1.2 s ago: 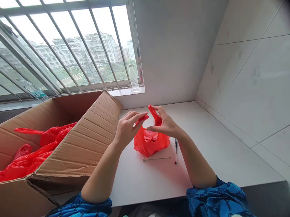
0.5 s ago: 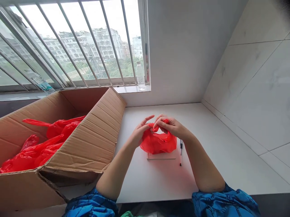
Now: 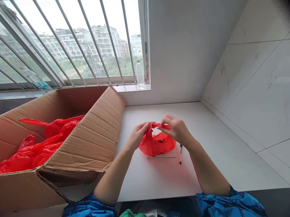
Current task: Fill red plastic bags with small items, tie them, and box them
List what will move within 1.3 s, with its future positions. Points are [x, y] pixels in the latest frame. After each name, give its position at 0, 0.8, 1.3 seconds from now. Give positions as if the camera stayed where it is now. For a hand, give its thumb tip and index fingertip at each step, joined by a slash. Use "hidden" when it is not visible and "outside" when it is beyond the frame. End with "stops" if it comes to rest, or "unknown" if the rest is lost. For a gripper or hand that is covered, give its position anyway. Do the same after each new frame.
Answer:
left hand: [151, 123]/[156, 125] [156, 143]/[152, 132] [156, 138]/[156, 132]
right hand: [159, 127]/[163, 129] [164, 151]/[164, 129] [157, 143]/[157, 130]

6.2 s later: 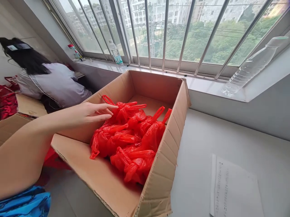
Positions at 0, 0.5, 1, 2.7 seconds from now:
left hand: [110, 115]/[111, 108] [71, 99]/[80, 100] [115, 103]/[121, 99] unknown

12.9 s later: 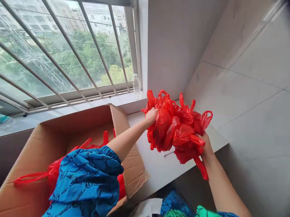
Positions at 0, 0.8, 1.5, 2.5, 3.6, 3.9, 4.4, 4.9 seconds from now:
bunch of tied red plastic bags: [177, 128] [173, 110] [178, 112] stops
tied red plastic bag: hidden hidden [161, 141] [160, 151] [164, 139] [167, 142] [165, 140] [165, 140]
left hand: [159, 112]/[159, 113] [157, 118]/[154, 113] [154, 145]/[150, 142] unknown
right hand: [192, 132]/[192, 127] [184, 103]/[181, 99] [168, 140]/[164, 130] [168, 149]/[163, 143] [171, 136]/[166, 131] [169, 145]/[164, 134] [167, 144]/[163, 134] [167, 144]/[163, 133]

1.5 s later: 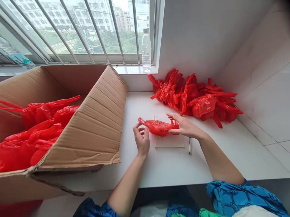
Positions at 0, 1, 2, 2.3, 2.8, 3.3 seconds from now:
tied red plastic bag: [158, 127] [153, 141] [164, 126] [166, 131] stops
right hand: [169, 128]/[167, 113] [166, 143]/[161, 132] [176, 124]/[169, 115] [169, 137]/[166, 121] [166, 137]/[165, 121] [166, 136]/[165, 121]

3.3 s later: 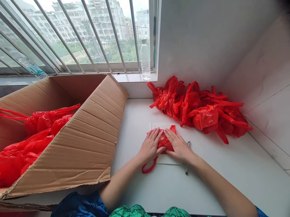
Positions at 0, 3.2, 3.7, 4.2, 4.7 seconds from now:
tied red plastic bag: hidden [196, 116] [158, 142] stops
left hand: [165, 148]/[163, 131] [122, 165]/[127, 160] [149, 136]/[150, 128] [159, 148]/[155, 132] [159, 148]/[155, 132]
right hand: [164, 149]/[164, 131] [204, 112]/[200, 107] [176, 132]/[174, 135] [160, 145]/[159, 131] [160, 145]/[159, 131]

